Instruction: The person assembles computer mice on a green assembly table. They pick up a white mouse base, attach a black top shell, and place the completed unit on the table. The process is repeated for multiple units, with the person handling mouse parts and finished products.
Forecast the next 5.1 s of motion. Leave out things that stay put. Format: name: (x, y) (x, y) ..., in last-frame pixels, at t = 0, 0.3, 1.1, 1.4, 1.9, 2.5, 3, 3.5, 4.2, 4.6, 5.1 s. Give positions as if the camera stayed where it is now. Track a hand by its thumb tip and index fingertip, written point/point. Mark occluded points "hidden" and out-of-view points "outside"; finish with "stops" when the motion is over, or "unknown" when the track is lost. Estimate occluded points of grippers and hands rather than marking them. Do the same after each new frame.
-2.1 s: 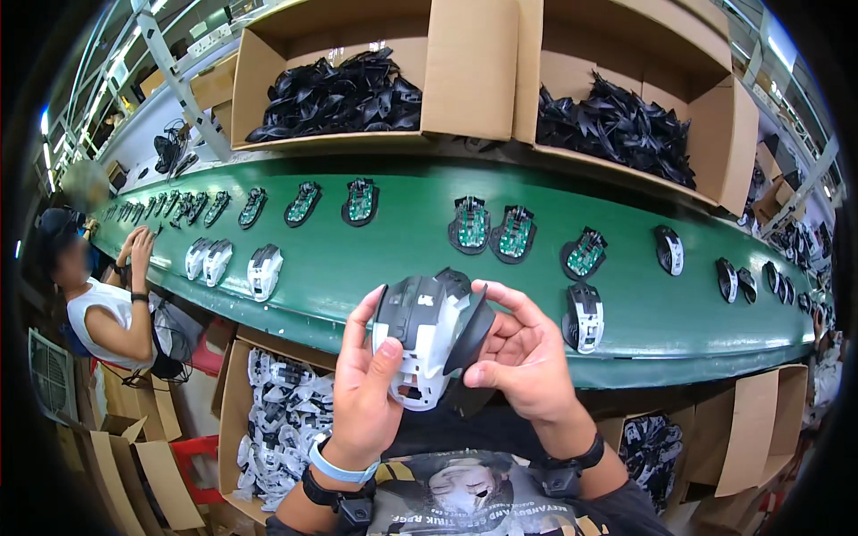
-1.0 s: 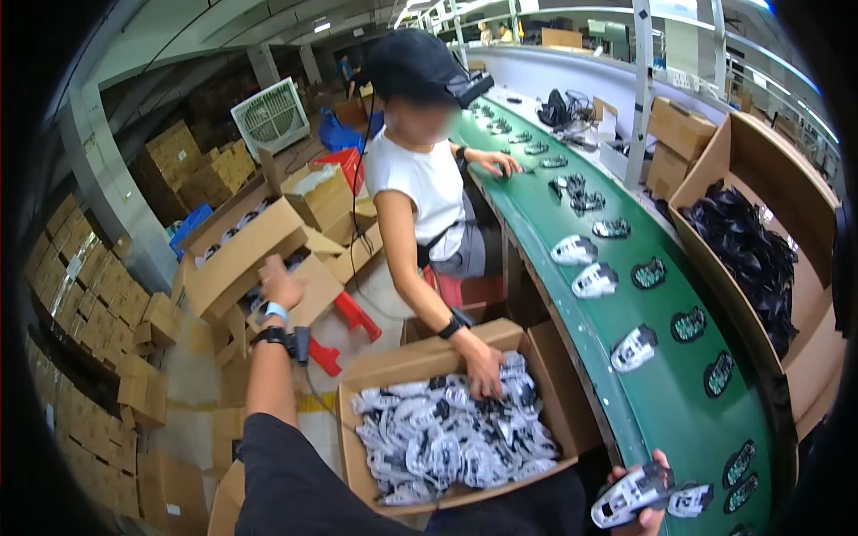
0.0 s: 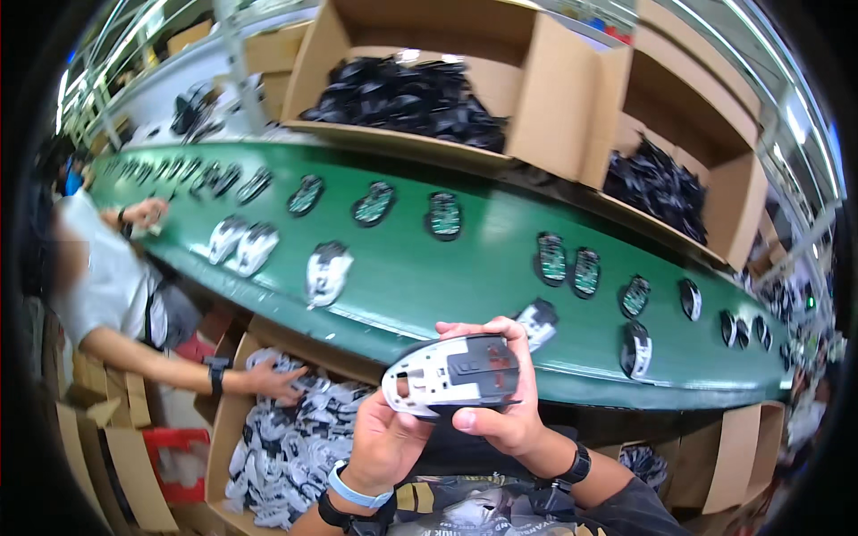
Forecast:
white and black mouse shell: (450, 374) (555, 361) (592, 354) (590, 331) (687, 303) (657, 273) (673, 263) (660, 269) (657, 271) (661, 273) (690, 293)
white and black mouse shell: (635, 350) (635, 350) (635, 350) (635, 350) (635, 350) (635, 350) (635, 350) (635, 350) (635, 350) (635, 350) (669, 358)
curved black side panel: (456, 409) (534, 396) hidden hidden hidden hidden hidden hidden hidden hidden hidden
left hand: (405, 413)/(425, 378) (473, 385)/(493, 357) (534, 395)/(514, 385) (537, 397)/(539, 390) (507, 360)/(509, 358) (493, 348)/(498, 346) (486, 351)/(490, 349) (480, 353)/(482, 353) (471, 351)/(474, 350) (478, 349)/(475, 346) (509, 352)/(511, 350)
right hand: (451, 421)/(483, 326) (529, 409)/(566, 325) (574, 400)/(600, 318) (563, 352)/(571, 306) (669, 310)/(670, 297) (640, 303)/(638, 284) (661, 284)/(661, 267) (651, 288)/(651, 269) (649, 289)/(651, 272) (646, 286)/(652, 265) (654, 367)/(674, 348)

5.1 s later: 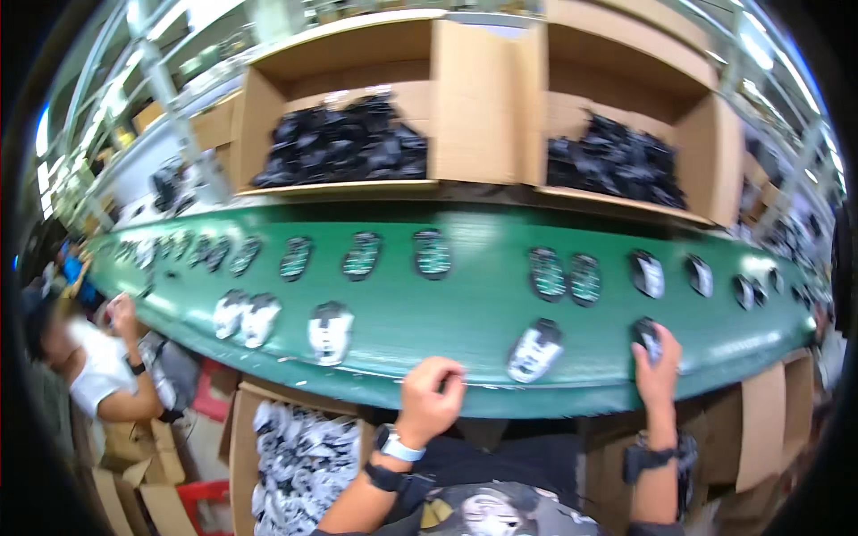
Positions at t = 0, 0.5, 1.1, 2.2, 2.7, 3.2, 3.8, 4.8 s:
white and black mouse shell: (648, 342) (476, 394) (413, 354) (446, 345) (450, 342) (445, 346) (441, 347) (471, 330)
bunch of black plastic side panels: hidden hidden hidden hidden hidden (502, 311) (525, 306) (525, 306)
curved black side panel: hidden hidden hidden hidden hidden hidden (544, 326) (497, 335)
left hand: (457, 375)/(457, 373) (463, 384)/(469, 361) (403, 350)/(396, 323) (450, 345)/(437, 316) (456, 339)/(446, 311) (431, 343)/(428, 317) (446, 362)/(429, 324) (471, 374)/(447, 333)
right hand: (639, 351)/(658, 325) (531, 411)/(546, 374) (582, 179)/(592, 158) (646, 137)/(649, 137) (633, 136)/(624, 133) (502, 297)/(502, 292) (536, 343)/(521, 306) (481, 371)/(476, 337)

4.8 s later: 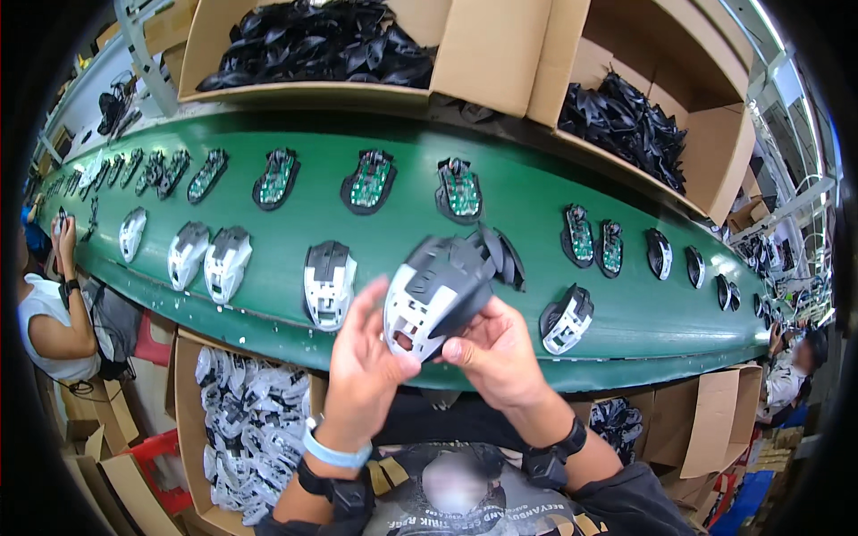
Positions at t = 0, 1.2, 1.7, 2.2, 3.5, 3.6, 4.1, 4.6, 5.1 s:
white and black mouse shell: (432, 295) (495, 417) (488, 332) (639, 267) (626, 242) (627, 241) (629, 247) (645, 251) (645, 251)
curved black side panel: (465, 303) (456, 455) hidden hidden hidden hidden hidden hidden hidden
left hand: (425, 356)/(397, 288) (404, 444)/(403, 372) (434, 375)/(411, 346) (459, 350)/(462, 349) (430, 333)/(426, 330) (431, 335)/(427, 331) (423, 337)/(419, 333) (422, 334)/(420, 329) (357, 313)/(327, 274)
right hand: (439, 351)/(436, 299) (480, 468)/(501, 390) (485, 379)/(515, 270) (638, 259)/(635, 240) (615, 246)/(620, 226) (615, 247)/(621, 227) (620, 241)/(626, 222) (559, 249)/(572, 228) (544, 256)/(553, 252)

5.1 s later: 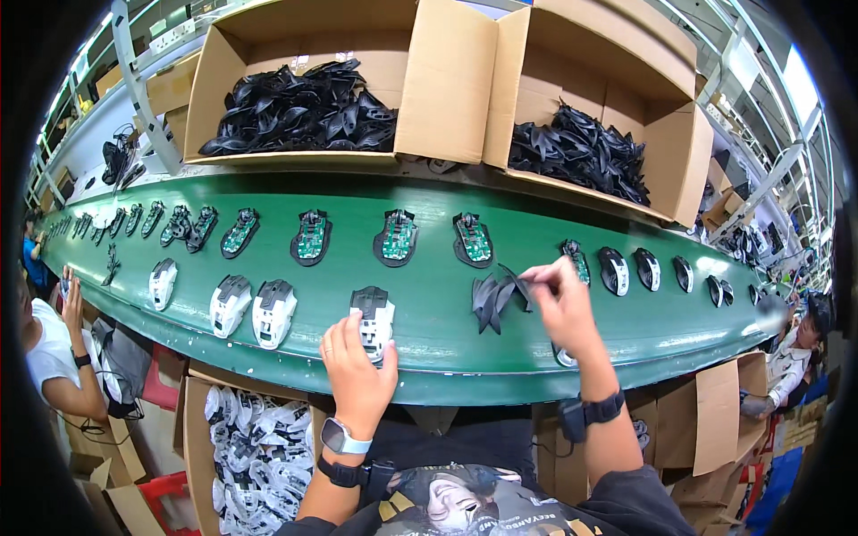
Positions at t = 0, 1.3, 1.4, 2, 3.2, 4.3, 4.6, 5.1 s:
white and black mouse shell: (370, 324) (448, 379) (447, 382) (431, 368) (598, 252) (591, 266) stops
white and black mouse shell: (564, 351) (564, 351) (564, 351) (564, 351) (564, 351) (564, 351) (564, 351) (589, 338)
curved black side panel: (519, 284) (476, 398) (475, 398) (427, 404) hidden hidden hidden hidden
curved black side panel: hidden (527, 286) (527, 286) (527, 286) (527, 286) (533, 281) (591, 276) (609, 324)
left hand: (385, 349)/(358, 317) (443, 432)/(438, 371) (444, 434)/(443, 375) (359, 380)/(385, 351) (418, 363)/(416, 360) (400, 354)/(395, 350) (399, 355)/(393, 353) (485, 350)/(482, 338)
right hand: (534, 285)/(541, 281) (456, 424)/(455, 327) (457, 423)/(455, 326) (414, 418)/(458, 315) (593, 252)/(596, 233) (530, 299)/(536, 281) (590, 283)/(589, 263) (606, 330)/(612, 310)

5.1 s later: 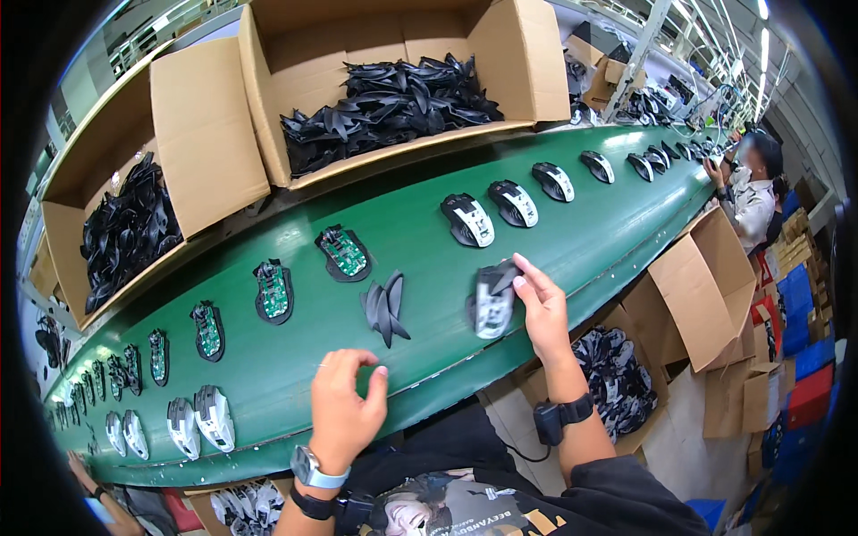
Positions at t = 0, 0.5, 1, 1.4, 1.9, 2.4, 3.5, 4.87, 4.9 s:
white and black mouse shell: (492, 301) (439, 335) (332, 399) (295, 408) (290, 414) (263, 439) (386, 309) (419, 210) (435, 208)
curved black side panel: (505, 279) (515, 322) (351, 396) (294, 409) (288, 422) (264, 475) hidden hidden hidden
left hand: (378, 372)/(369, 364) (446, 362)/(432, 316) (381, 464)/(319, 385) (347, 471)/(280, 393) (329, 455)/(272, 405) (243, 486)/(245, 426) (310, 424)/(298, 417) (283, 421)/(276, 415) (283, 421)/(276, 414)
right hand: (511, 282)/(510, 256) (503, 342)/(516, 293) (365, 426)/(382, 332) (322, 434)/(334, 347) (310, 442)/(317, 355) (268, 492)/(244, 397) (396, 298)/(389, 267) (405, 216)/(408, 197) (425, 208)/(429, 190)

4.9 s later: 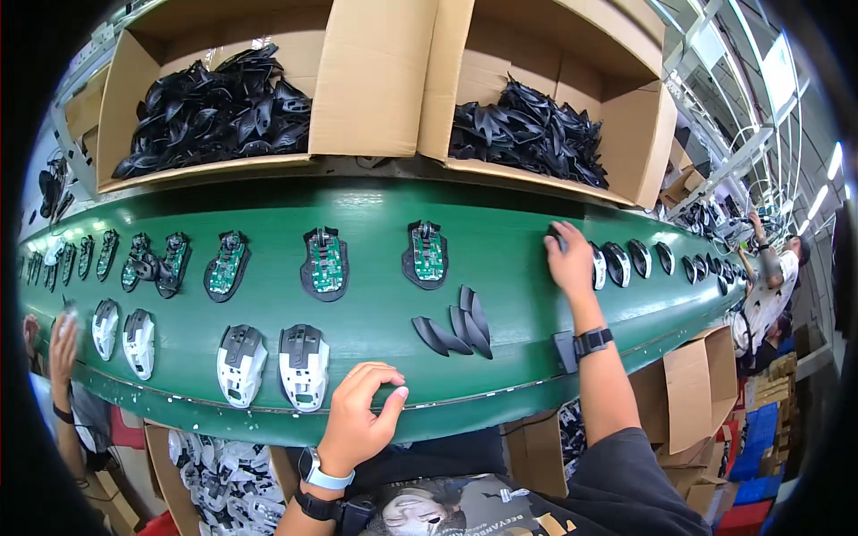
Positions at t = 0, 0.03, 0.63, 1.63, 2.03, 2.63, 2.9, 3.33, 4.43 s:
white and black mouse shell: (559, 241) (568, 245) (570, 265) stops
white and black mouse shell: (303, 366) (303, 366) (305, 369) (326, 393) (321, 397) (319, 435) (339, 444) (330, 381) (434, 246)
curved black side panel: (469, 308) (469, 308) (482, 297) (319, 399) (307, 411) (335, 477) (344, 485) hidden hidden
left hand: (401, 394)/(398, 385) (402, 393)/(399, 385) (321, 402)/(283, 369) (356, 445)/(313, 384) (340, 440)/(308, 392) (282, 474)/(273, 401) (270, 461)/(294, 410) (352, 425)/(328, 404) (339, 405)/(332, 399)
right hand: (544, 240)/(548, 225) (559, 240)/(565, 227) (479, 308)/(488, 277) (353, 412)/(355, 357) (341, 428)/(342, 334) (325, 493)/(327, 367) (335, 498)/(334, 396) (371, 428)/(395, 323) (425, 249)/(433, 223)

